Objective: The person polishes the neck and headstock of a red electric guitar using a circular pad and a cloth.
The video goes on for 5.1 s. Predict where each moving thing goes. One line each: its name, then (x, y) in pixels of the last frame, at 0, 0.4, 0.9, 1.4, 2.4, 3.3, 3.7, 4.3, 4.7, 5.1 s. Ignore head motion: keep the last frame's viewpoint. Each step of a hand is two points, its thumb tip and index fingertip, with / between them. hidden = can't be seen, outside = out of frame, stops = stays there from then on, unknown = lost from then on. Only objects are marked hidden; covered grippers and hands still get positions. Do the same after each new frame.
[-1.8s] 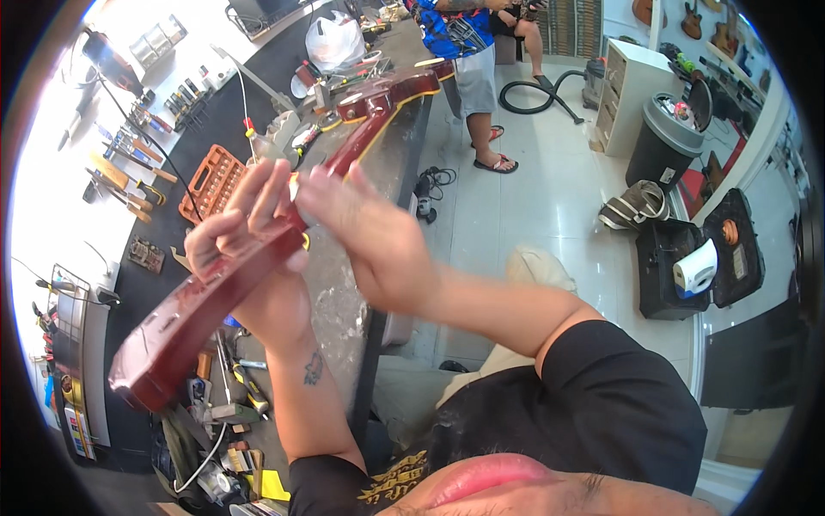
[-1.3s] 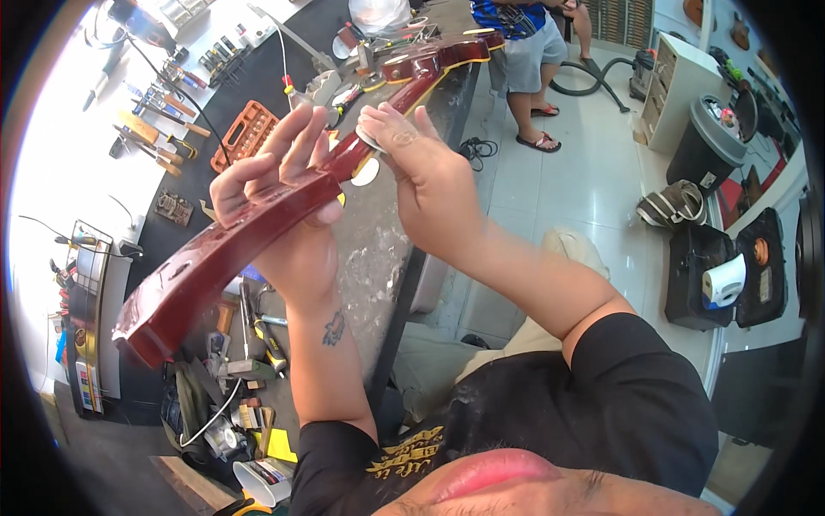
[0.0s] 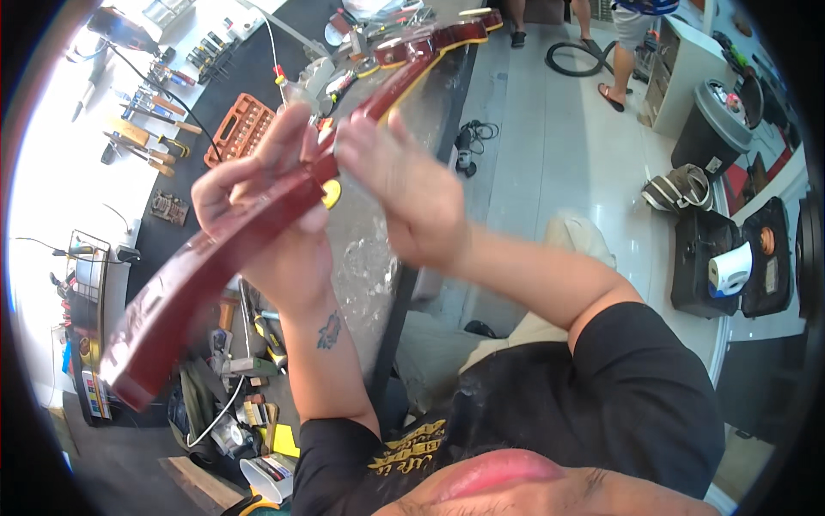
red electric guitar: (327, 163) (322, 163) (324, 162) (346, 148) (330, 163) (332, 163) (327, 155) (338, 163) (354, 156) (342, 156)
round grey polishing pad: hidden (329, 165) hidden hidden hidden (349, 155) (353, 127) (358, 183) (420, 80) (391, 107)
left hand: (319, 215)/(241, 157) (315, 216)/(240, 155) (322, 217)/(245, 157) (335, 216)/(255, 164) (344, 216)/(251, 159) (323, 207)/(252, 151) (311, 199)/(247, 127) (340, 214)/(256, 129) (356, 193)/(263, 124) (360, 199)/(261, 124)
right hand: (400, 172)/(347, 140) (390, 181)/(337, 149) (396, 148)/(347, 109) (394, 154)/(352, 118) (381, 163)/(335, 134) (389, 166)/(352, 119) (389, 173)/(341, 127) (436, 193)/(380, 149) (435, 91)/(419, 67) (421, 105)/(392, 81)

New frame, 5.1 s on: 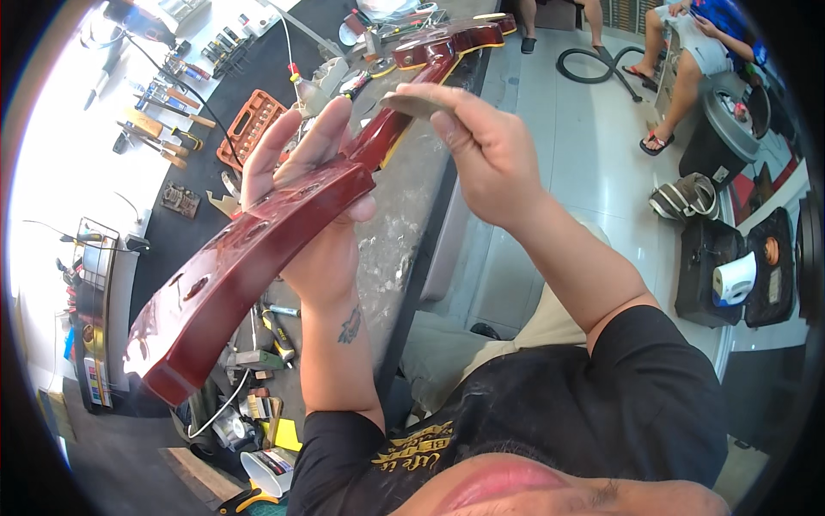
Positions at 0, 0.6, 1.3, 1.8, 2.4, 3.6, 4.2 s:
red electric guitar: (367, 150) (384, 139) (371, 138) (344, 148) (348, 153) (323, 171) (344, 147)
round grey polishing pad: (412, 106) (398, 108) (398, 115) (364, 119) (353, 129) (331, 161) (368, 116)
left hand: (384, 192)/(287, 116) (371, 188)/(297, 126) (355, 181)/(287, 131) (334, 185)/(271, 133) (337, 192)/(272, 122) (341, 196)/(273, 122) (315, 187)/(265, 117)
right hand: (442, 105)/(415, 81) (425, 152)/(391, 109) (426, 152)/(391, 110) (405, 168)/(360, 130) (398, 165)/(347, 132) (404, 171)/(343, 131) (407, 176)/(360, 135)

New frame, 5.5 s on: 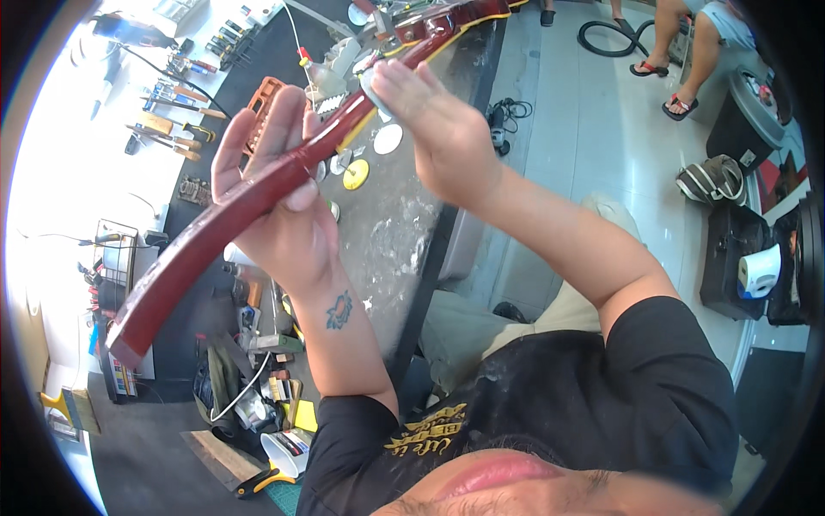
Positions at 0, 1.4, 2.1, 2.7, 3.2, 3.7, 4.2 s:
red electric guitar: (333, 137) (322, 154) (327, 160) (314, 145) (297, 158) (297, 152) (310, 144)
round grey polishing pad: (374, 90) (332, 127) (369, 141) (342, 154) (320, 166) hidden hidden
left hand: (303, 192)/(245, 114) (311, 189)/(239, 120) (329, 186)/(246, 112) (295, 181)/(231, 116) (297, 181)/(237, 113) (270, 180)/(233, 113) (286, 164)/(239, 108)
right hand: (410, 133)/(361, 101) (382, 148)/(329, 126) (387, 143)/(342, 123) (381, 147)/(319, 126) (378, 159)/(311, 129) (368, 146)/(329, 105) (374, 143)/(331, 103)

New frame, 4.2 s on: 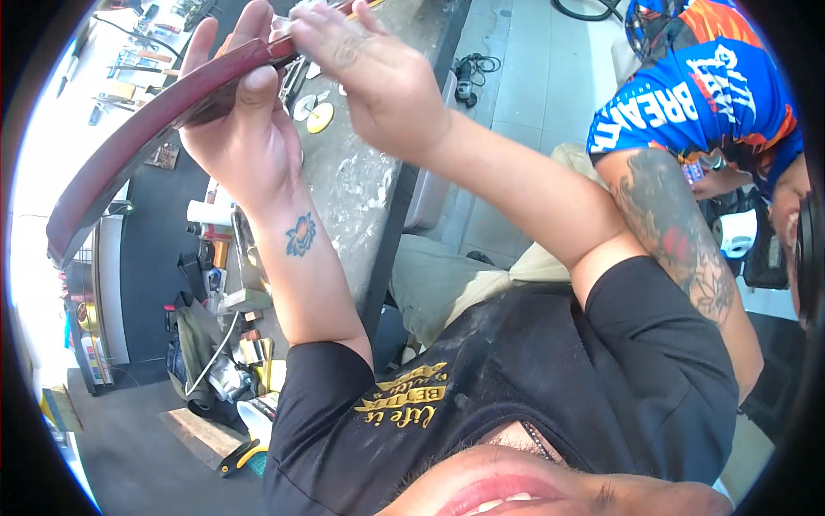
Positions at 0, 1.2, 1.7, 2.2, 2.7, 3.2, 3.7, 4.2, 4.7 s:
red electric guitar: (280, 49) (256, 63) (263, 58) (283, 40) (285, 42) (285, 51) (249, 73) (278, 43) (268, 47)
round grey polishing pad: hidden hidden hidden hidden outside (297, 26) (274, 78) hidden hidden
left hand: (254, 60)/(209, 24) (239, 76)/(200, 39) (241, 77)/(201, 39) (246, 72)/(206, 32) (248, 72)/(205, 32) (271, 75)/(214, 32) (258, 71)/(204, 36) (252, 71)/(204, 30) (240, 80)/(198, 44)
right hand: (346, 54)/(306, 9) (340, 69)/(285, 29) (338, 52)/(285, 25) (354, 56)/(308, 17) (358, 31)/(318, 7) (337, 59)/(275, 36) (319, 71)/(260, 37) (344, 38)/(302, 6) (346, 37)/(308, 9)

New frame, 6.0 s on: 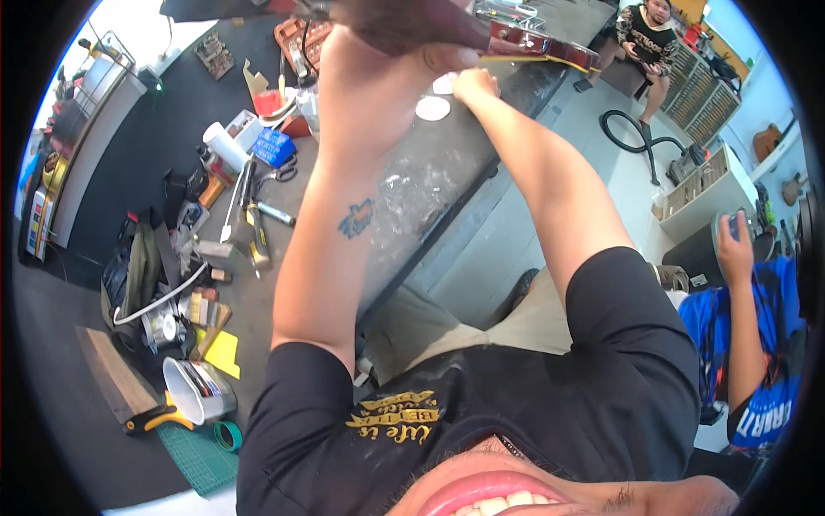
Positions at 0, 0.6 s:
red electric guitar: (458, 28) (511, 61)
small white cloth: (446, 84) (555, 75)
left hand: (473, 47)/outside (501, 71)/outside
right hand: (450, 71)/(464, 69) (553, 94)/(562, 72)

